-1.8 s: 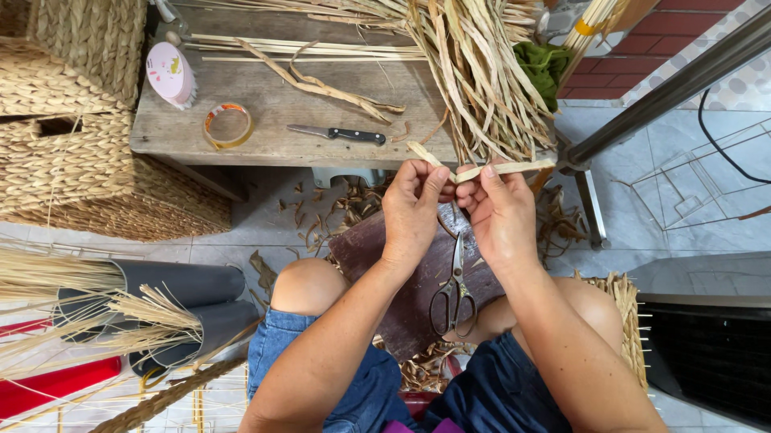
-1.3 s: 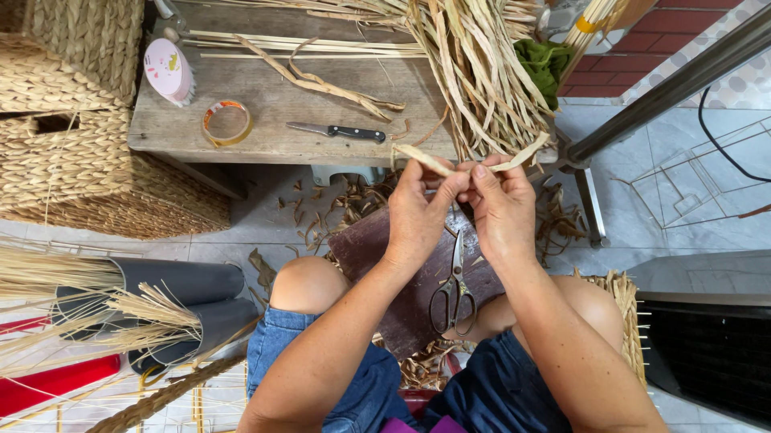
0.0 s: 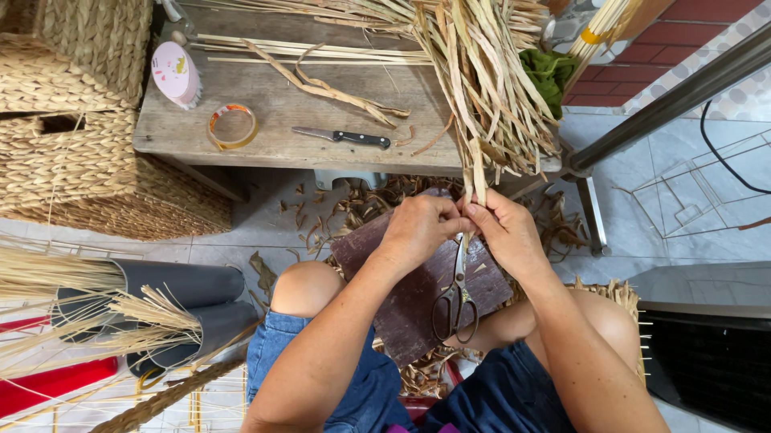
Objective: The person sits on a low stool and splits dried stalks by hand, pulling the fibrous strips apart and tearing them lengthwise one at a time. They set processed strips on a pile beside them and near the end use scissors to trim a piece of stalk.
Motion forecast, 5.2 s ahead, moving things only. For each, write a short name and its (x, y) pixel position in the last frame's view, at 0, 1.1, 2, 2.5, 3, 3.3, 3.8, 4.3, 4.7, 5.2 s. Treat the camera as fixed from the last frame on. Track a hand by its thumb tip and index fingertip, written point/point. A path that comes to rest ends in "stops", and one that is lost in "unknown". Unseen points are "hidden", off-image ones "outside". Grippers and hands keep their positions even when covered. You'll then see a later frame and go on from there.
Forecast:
dried stalk: (475, 183) (418, 116) hidden hidden hidden hidden hidden hidden hidden hidden
dried stalk: (335, 91) (335, 91) (361, 70) (452, 154) (543, 171) (544, 185) (507, 174) (344, 120) (311, 102) (309, 106)
left hand: (470, 226)/(455, 223) (428, 111)/(434, 105) (419, 99)/(421, 91) (432, 155)/(427, 125) (456, 207)/(462, 217) (452, 224)/(454, 231) (459, 222)/(469, 221) (374, 177)/(372, 169) (364, 179)/(357, 170) (364, 187)/(356, 177)
right hand: (471, 205)/(461, 203) (437, 176)/(433, 163) (361, 73)/(367, 69) (465, 146)/(463, 141) (664, 147)/(657, 153) (675, 149)/(668, 158) (612, 158)/(596, 155) (429, 307)/(450, 278) (424, 320)/(440, 281) (438, 315)/(438, 296)

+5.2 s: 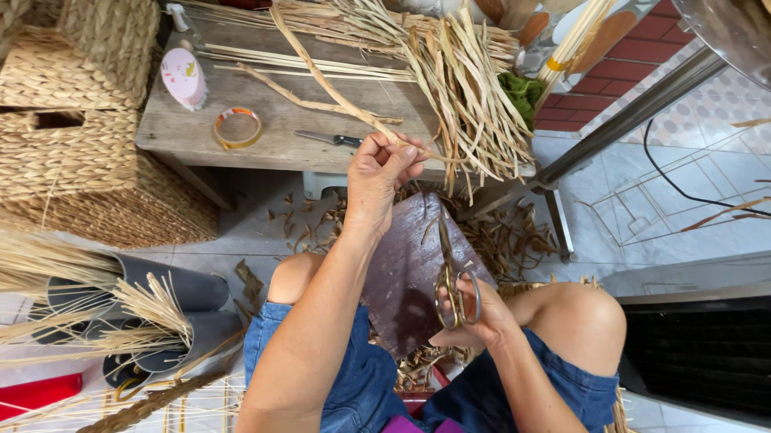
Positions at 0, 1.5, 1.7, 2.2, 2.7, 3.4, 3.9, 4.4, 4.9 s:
dried stalk: (337, 96) (486, 130) (512, 164) (494, 157) (497, 163) (500, 157) (498, 163) (498, 174) (501, 170)
metal scissors: (451, 269) (429, 272) stops
left hand: (409, 148)/(402, 140) (458, 225)/(462, 213) (462, 239)/(468, 226) (498, 159)/(492, 145) (491, 163)/(488, 153) (495, 161)/(492, 151) (493, 169)/(491, 160) (490, 177)/(489, 169) (496, 166)/(495, 159)
right hand: (455, 279)/(451, 267) (509, 193)/(504, 179) (546, 143)/(543, 130) (491, 165)/(500, 154) (505, 169)/(506, 159) (503, 163)/(510, 155) (501, 168)/(511, 161) (501, 176)/(504, 174) (506, 170)/(507, 167)

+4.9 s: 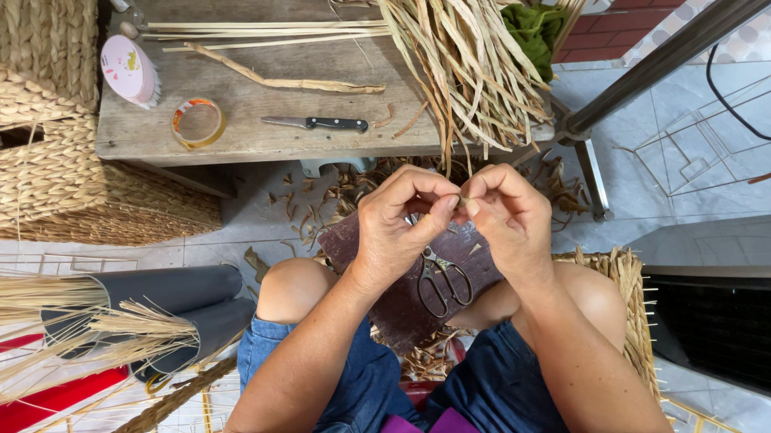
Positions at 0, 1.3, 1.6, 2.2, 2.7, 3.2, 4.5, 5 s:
dried stalk: (461, 202) (454, 180) (434, 162) (444, 175) (440, 173) (447, 175) (449, 183) (454, 173)
left hand: (453, 199)/(451, 190) (432, 178)/(437, 158) (433, 181)/(429, 153) (409, 164)/(421, 158) (419, 166)/(423, 164) (434, 181)/(424, 168) (436, 177)/(437, 174) (436, 178)/(435, 175)
right hand: (469, 200)/(473, 193) (456, 183)/(466, 165) (480, 168)/(479, 166) (462, 171)/(469, 166) (473, 172)/(474, 169) (473, 168)/(477, 165) (482, 166)/(477, 164) (459, 176)/(462, 172)

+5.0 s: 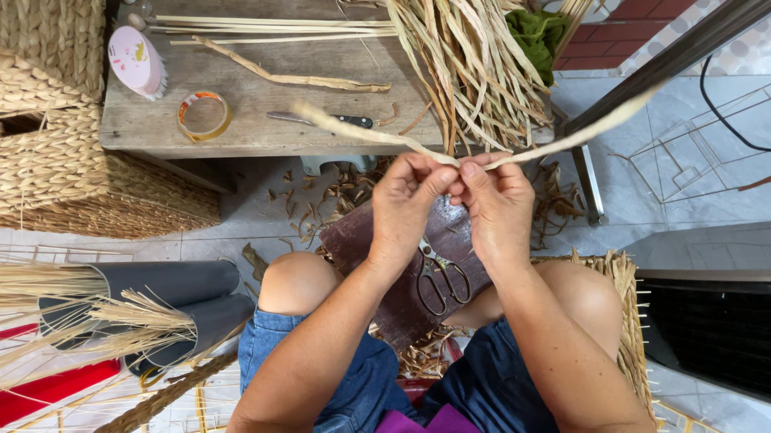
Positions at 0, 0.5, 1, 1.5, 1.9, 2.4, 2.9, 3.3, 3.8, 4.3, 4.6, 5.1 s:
dried stalk: (464, 164) (458, 167) (473, 121) (367, 19) (336, 3) (336, 3) hidden hidden hidden hidden hidden hidden
dried stalk: (286, 79) (286, 79) (286, 79) (286, 79) (278, 64) (306, 58) (467, 175) (473, 166) (463, 196) (466, 213) (470, 226) (449, 213)
left hand: (445, 171)/(443, 168) (395, 149)/(404, 153) (436, 167)/(432, 164) (357, 93)/(341, 70) (385, 109)/(389, 97) (313, 77)/(299, 57) (454, 189)/(439, 168) (478, 171)/(465, 152) (463, 173)/(457, 162) (465, 182)/(456, 171) (469, 189)/(459, 182) (456, 176)/(453, 168)
right hand: (467, 169)/(469, 166) (501, 155)/(498, 156) (455, 170)/(445, 166) (398, 83)/(398, 84) (343, 65)/(339, 49) (353, 44)/(350, 34) (472, 194)/(478, 153) (493, 169)/(502, 152) (477, 173)/(485, 162) (479, 176)/(487, 169) (482, 174)/(487, 169) (471, 181)/(474, 160)

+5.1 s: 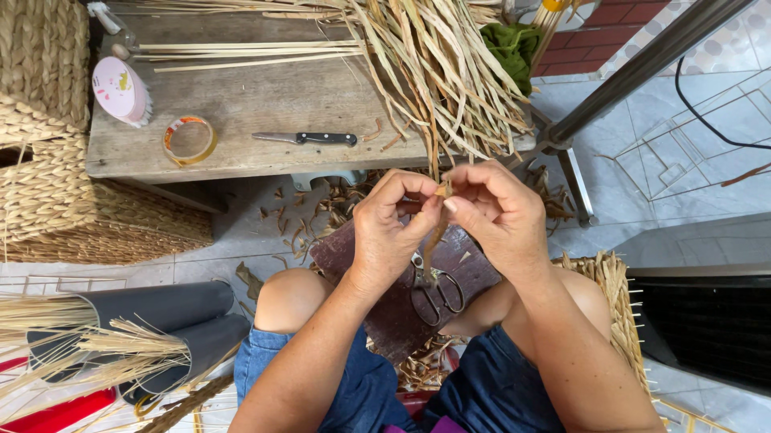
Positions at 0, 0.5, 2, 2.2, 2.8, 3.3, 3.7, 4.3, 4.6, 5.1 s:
dried stalk: (437, 229) (452, 237) (444, 213) (441, 225) (426, 204) (424, 207) (433, 203) (428, 209) (427, 213) (442, 192)
left hand: (438, 197)/(434, 190) (442, 199)/(433, 192) (445, 197)/(438, 192) (427, 186)/(426, 190) (438, 205)/(425, 195) (422, 188)/(419, 190) (433, 202)/(422, 195) (418, 185)/(415, 190) (411, 184)/(408, 185) (434, 204)/(431, 194)
right hand: (453, 202)/(454, 182) (483, 168)/(477, 170) (492, 172)/(483, 166) (495, 172)/(481, 166) (456, 189)/(456, 181) (452, 193)/(448, 186) (463, 187)/(459, 178) (483, 182)/(471, 180) (453, 188)/(452, 185) (465, 184)/(461, 177)

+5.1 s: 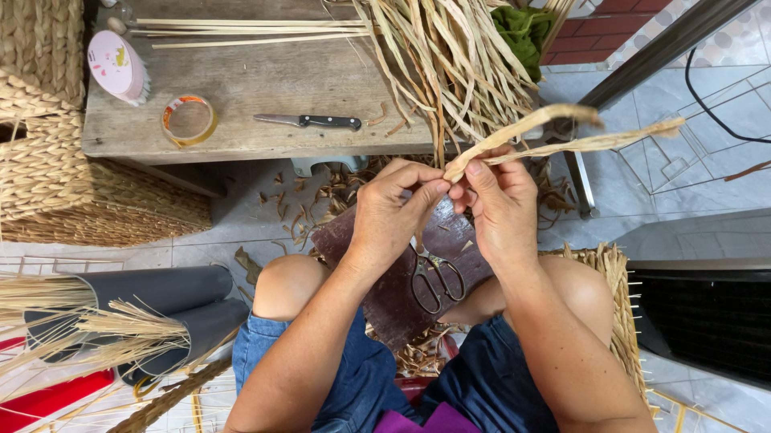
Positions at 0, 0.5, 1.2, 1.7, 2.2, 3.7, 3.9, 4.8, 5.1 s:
dried stalk: (464, 162) (443, 170) (466, 159) (452, 170) (460, 155) (458, 161) (478, 163) (360, 150) (369, 13)
left hand: (444, 184)/(442, 175) (429, 166)/(434, 166) (446, 188)/(440, 184) (428, 170)/(428, 171) (445, 183)/(438, 174) (426, 179)/(424, 178) (428, 183)/(431, 186) (338, 57)/(355, 69) outside
right hand: (476, 164)/(472, 158) (498, 163)/(487, 159) (470, 167)/(470, 164) (507, 152)/(499, 150) (462, 173)/(461, 170) (465, 170)/(449, 168) (454, 182)/(442, 190) (427, 202)/(431, 204) outside

